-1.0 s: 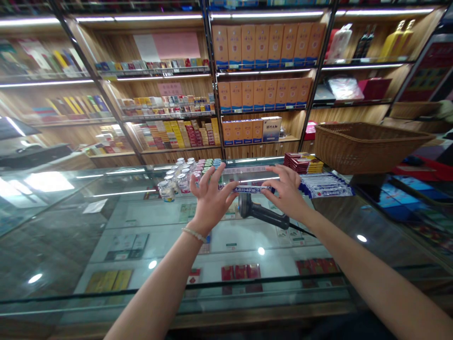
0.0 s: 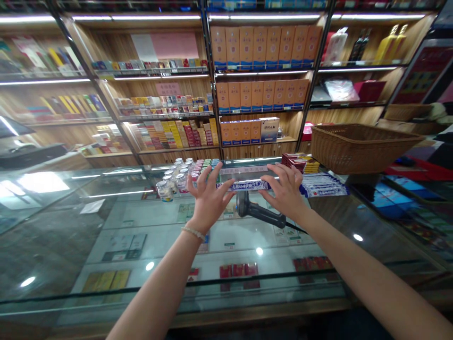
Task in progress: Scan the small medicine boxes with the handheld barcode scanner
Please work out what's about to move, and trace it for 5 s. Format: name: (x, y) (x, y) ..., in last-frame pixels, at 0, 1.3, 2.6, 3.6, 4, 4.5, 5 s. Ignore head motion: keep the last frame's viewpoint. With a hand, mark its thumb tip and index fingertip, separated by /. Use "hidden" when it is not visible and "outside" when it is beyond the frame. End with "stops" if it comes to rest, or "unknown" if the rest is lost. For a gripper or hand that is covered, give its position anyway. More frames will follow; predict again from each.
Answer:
blue and white long packet: (248, 186) (316, 170) (329, 182) (327, 185) (325, 188) (325, 188) hidden
left hand: (234, 192)/(233, 184) (302, 179)/(301, 171) (319, 189)/(321, 188) (317, 191)/(318, 184) (320, 193)/(320, 176) (324, 194)/(321, 174) (274, 180)/(270, 165)
right hand: (260, 188)/(262, 180) (336, 173)/(334, 164) (347, 188)/(342, 184) (345, 187)/(339, 184) (340, 187)/(339, 171) (333, 190)/(332, 173) (289, 184)/(287, 171)

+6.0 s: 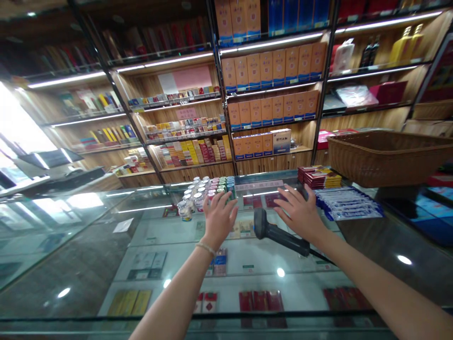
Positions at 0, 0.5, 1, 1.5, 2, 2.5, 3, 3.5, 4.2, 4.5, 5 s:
small green box with teal cap: hidden hidden hidden hidden hidden (230, 185) (231, 186) (236, 188) (252, 197) (253, 198) (248, 203)
left hand: (236, 206)/(237, 202) (238, 209)/(241, 205) (237, 210)/(240, 204) (233, 211)/(234, 203) (232, 215)/(231, 200) (231, 214)/(230, 200) (232, 214)/(231, 201) (230, 211)/(228, 198) (240, 206)/(237, 197) (249, 209)/(244, 198) (253, 207)/(245, 201)
right hand: (276, 206)/(274, 203) (277, 209)/(275, 207) (276, 211)/(274, 209) (265, 197)/(264, 194) (242, 189)/(241, 182) (235, 192)/(230, 183) (234, 192)/(232, 187) (237, 190)/(236, 188) (253, 191)/(255, 188) (255, 194)/(259, 191) (248, 198)/(253, 196)

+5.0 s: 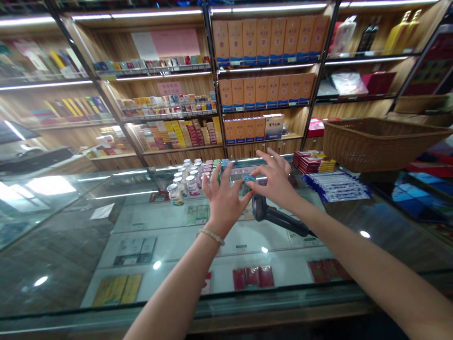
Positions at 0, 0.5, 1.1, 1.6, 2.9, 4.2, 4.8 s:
small green box with teal cap: (246, 186) (249, 183) (248, 180) (251, 184) (256, 187) (246, 183) (246, 184)
left hand: (252, 190)/(243, 184) (252, 189)/(244, 184) (250, 185)/(246, 182) (252, 184)/(248, 184) (256, 195)/(254, 179) (237, 190)/(235, 184) (238, 191)/(235, 185)
right hand: (247, 181)/(252, 179) (259, 183)/(258, 176) (256, 195)/(255, 181) (253, 192)/(259, 188) (266, 187)/(260, 183) (259, 219)/(267, 189) (264, 222)/(270, 207)

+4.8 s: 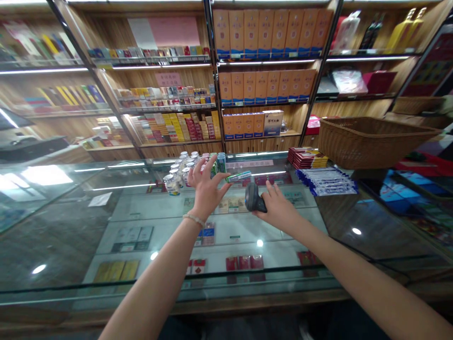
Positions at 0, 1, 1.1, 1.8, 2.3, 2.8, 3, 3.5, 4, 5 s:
small green box with teal cap: (239, 177) (231, 175) (231, 175) (232, 175) (234, 174) (234, 175) (234, 175) (234, 175) (235, 175) (248, 179)
black handheld barcode scanner: (261, 203) (269, 203) (269, 202) (269, 202) (266, 193) (266, 200) (264, 202) (264, 204) (264, 205) (270, 208)
left hand: (231, 183)/(228, 177) (223, 182)/(221, 176) (223, 181)/(221, 176) (224, 181)/(222, 177) (225, 180)/(222, 175) (225, 179)/(224, 175) (225, 180)/(224, 175) (226, 180)/(224, 175) (227, 180)/(225, 176) (240, 184)/(238, 179)
right hand: (255, 213)/(261, 199) (258, 222)/(255, 213) (257, 221)/(254, 211) (257, 219)/(259, 217) (263, 205)/(264, 189) (265, 209)/(264, 196) (265, 210)/(263, 199) (264, 212)/(263, 200) (260, 215)/(262, 198) (260, 179)/(260, 176)

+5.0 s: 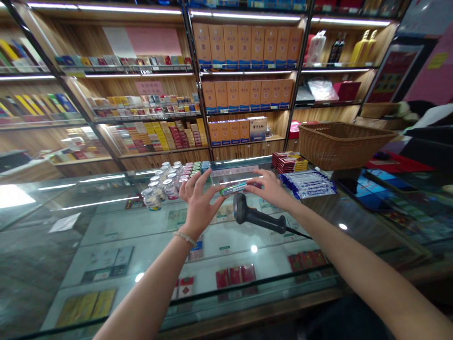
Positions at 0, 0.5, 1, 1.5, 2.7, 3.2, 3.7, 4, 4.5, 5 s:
small green box with teal cap: (233, 189) (237, 189) (245, 185) (249, 190) (266, 174) (269, 163) (269, 163) (268, 160) (266, 158) (265, 156)
left hand: (224, 194)/(223, 189) (228, 194)/(227, 189) (237, 196)/(234, 184) (241, 194)/(241, 186) (266, 175)/(262, 174) (270, 162)/(265, 164) (271, 163)/(265, 164) (270, 159)/(265, 161) (267, 156)/(263, 158) (267, 155)/(262, 156)
right hand: (245, 188)/(245, 184) (246, 189)/(247, 186) (252, 186)/(252, 178) (255, 191)/(250, 183) (270, 169)/(270, 167) (272, 160)/(271, 158) (272, 160)/(270, 159) (271, 157)/(269, 156) (268, 152)/(267, 152) (267, 152)/(266, 151)

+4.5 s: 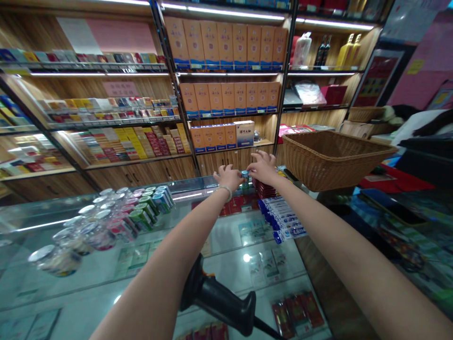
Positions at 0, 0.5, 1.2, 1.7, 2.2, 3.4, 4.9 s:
left hand: (247, 177)/(242, 178) (247, 175)/(242, 175) (249, 177)/(243, 178) (248, 183)/(238, 170) (243, 183)/(230, 162) (162, 246)/(160, 220) (140, 251)/(137, 227)
right hand: (248, 172)/(247, 172) (247, 171)/(246, 170) (249, 172)/(247, 172) (248, 174)/(248, 167) (243, 177)/(245, 157) (211, 229)/(213, 204) (186, 227)/(187, 206)

